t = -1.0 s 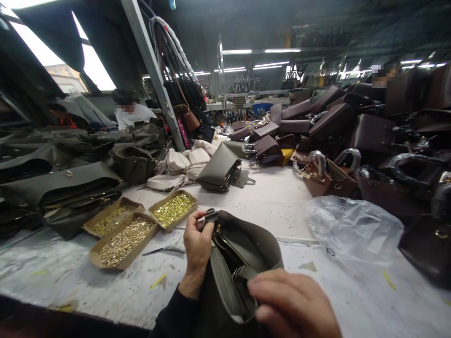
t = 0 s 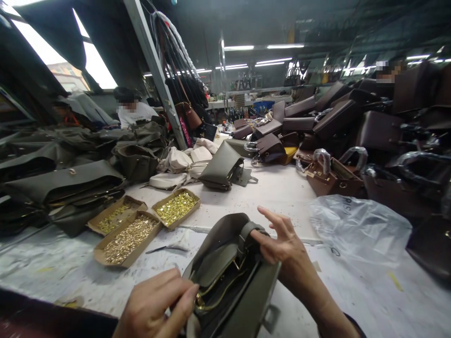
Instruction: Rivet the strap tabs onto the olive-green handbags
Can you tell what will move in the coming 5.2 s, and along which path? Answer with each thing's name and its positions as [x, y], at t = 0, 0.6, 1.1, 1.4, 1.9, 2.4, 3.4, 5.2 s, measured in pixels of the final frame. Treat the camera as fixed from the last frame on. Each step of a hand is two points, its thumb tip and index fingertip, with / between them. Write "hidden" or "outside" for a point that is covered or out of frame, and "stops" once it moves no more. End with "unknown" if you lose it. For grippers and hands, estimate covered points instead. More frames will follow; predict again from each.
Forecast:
olive-green handbag with buckle tabs: [231, 280] [252, 296] [247, 295] [238, 286] [248, 285] [254, 282] [228, 255] hidden
right hand: [264, 239]/[250, 235] [269, 243]/[268, 216] [274, 236]/[276, 211] [274, 233]/[275, 211] [267, 241]/[257, 232] [253, 236]/[250, 236] [232, 231]/[230, 229] [100, 240]/[104, 238]

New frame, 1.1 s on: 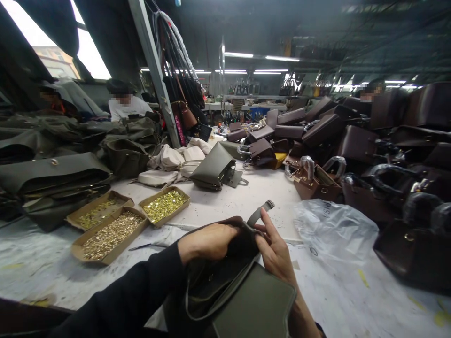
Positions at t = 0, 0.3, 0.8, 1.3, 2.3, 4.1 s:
olive-green handbag with buckle tabs: [229, 289] [220, 280] [230, 278] [235, 275] [213, 252] hidden
right hand: [258, 234]/[261, 211] [258, 232]/[261, 211] [251, 238]/[242, 230] [238, 233]/[235, 233] [219, 229]/[217, 227] [80, 236]/[84, 234]

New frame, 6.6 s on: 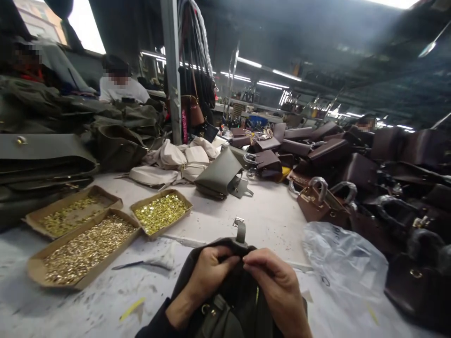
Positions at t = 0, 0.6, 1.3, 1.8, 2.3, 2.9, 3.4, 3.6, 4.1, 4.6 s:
olive-green handbag with buckle tabs: [236, 302] [241, 303] [235, 307] [236, 307] [239, 305] [235, 305] [248, 305] [244, 306] [250, 313] [258, 314]
small gold rivet: [243, 263] [246, 266] [242, 270] [243, 269] [244, 267] [247, 274] hidden hidden hidden hidden
left hand: [237, 257]/[237, 265] [242, 269]/[233, 286] [242, 274]/[245, 286] [241, 273]/[247, 278] [225, 273]/[239, 267] [232, 252]/[242, 242] [241, 244]/[242, 237] [237, 237]/[236, 235] [253, 239]/[259, 238] [252, 245]/[245, 247]
right hand: [247, 264]/[245, 265] [251, 268]/[247, 270] [248, 273]/[244, 273] [249, 272]/[246, 273] [252, 269]/[247, 270] [261, 271]/[256, 274] [266, 248]/[265, 252] [262, 244]/[261, 248] [267, 244]/[265, 246] [261, 252]/[259, 256]

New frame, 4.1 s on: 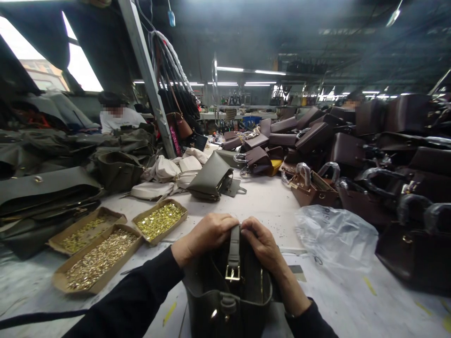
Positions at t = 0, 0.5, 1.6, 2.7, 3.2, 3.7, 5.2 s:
left hand: [233, 229]/[240, 228] [230, 234]/[228, 238] [233, 238]/[235, 239] [233, 242]/[238, 240] [232, 239]/[237, 239] [236, 239]/[240, 236] [218, 254]/[225, 256]
right hand: [243, 231]/[242, 234] [237, 239]/[236, 243] [235, 245]/[233, 248] [235, 246]/[234, 249] [235, 245]/[234, 247] [234, 246]/[238, 240] [240, 248]/[233, 247]

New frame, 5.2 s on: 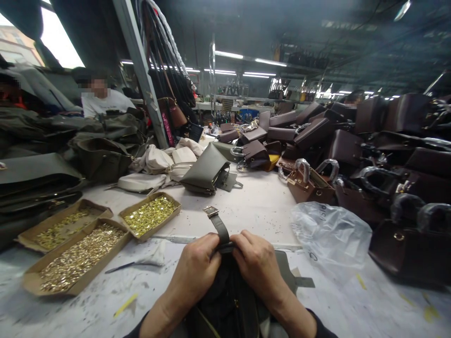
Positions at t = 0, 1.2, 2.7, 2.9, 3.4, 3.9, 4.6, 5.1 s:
left hand: [214, 253]/[221, 255] [221, 247]/[220, 234] [225, 235]/[222, 235] [226, 233]/[220, 233] [227, 240]/[223, 232] [225, 241]/[221, 229] [223, 242]/[221, 230] [216, 244]/[215, 229]
right hand: [236, 246]/[229, 245] [223, 240]/[225, 240] [225, 237]/[225, 231] [229, 234]/[228, 236] [228, 244]/[229, 243] [229, 244]/[227, 243] [228, 244]/[223, 246] [224, 246]/[219, 243]

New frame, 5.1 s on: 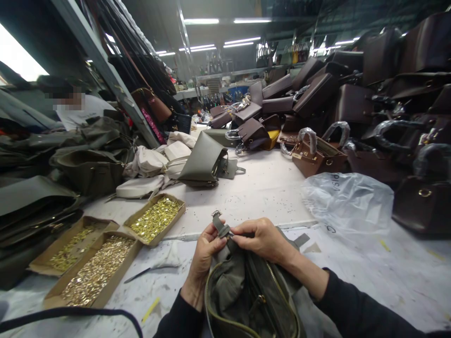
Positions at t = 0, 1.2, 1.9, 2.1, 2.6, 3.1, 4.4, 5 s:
left hand: [226, 238]/[223, 222] [230, 245]/[225, 227] [231, 243]/[227, 226] [229, 243]/[225, 226] [232, 238]/[226, 223] [237, 233]/[236, 222] [230, 235]/[226, 223] [229, 229]/[224, 226]
right hand: [235, 238]/[230, 236] [235, 240]/[238, 239] [238, 239]/[237, 241] [236, 238]/[239, 241] [237, 231]/[237, 237] [242, 225]/[243, 231] [233, 232]/[227, 230] [232, 232]/[227, 229]

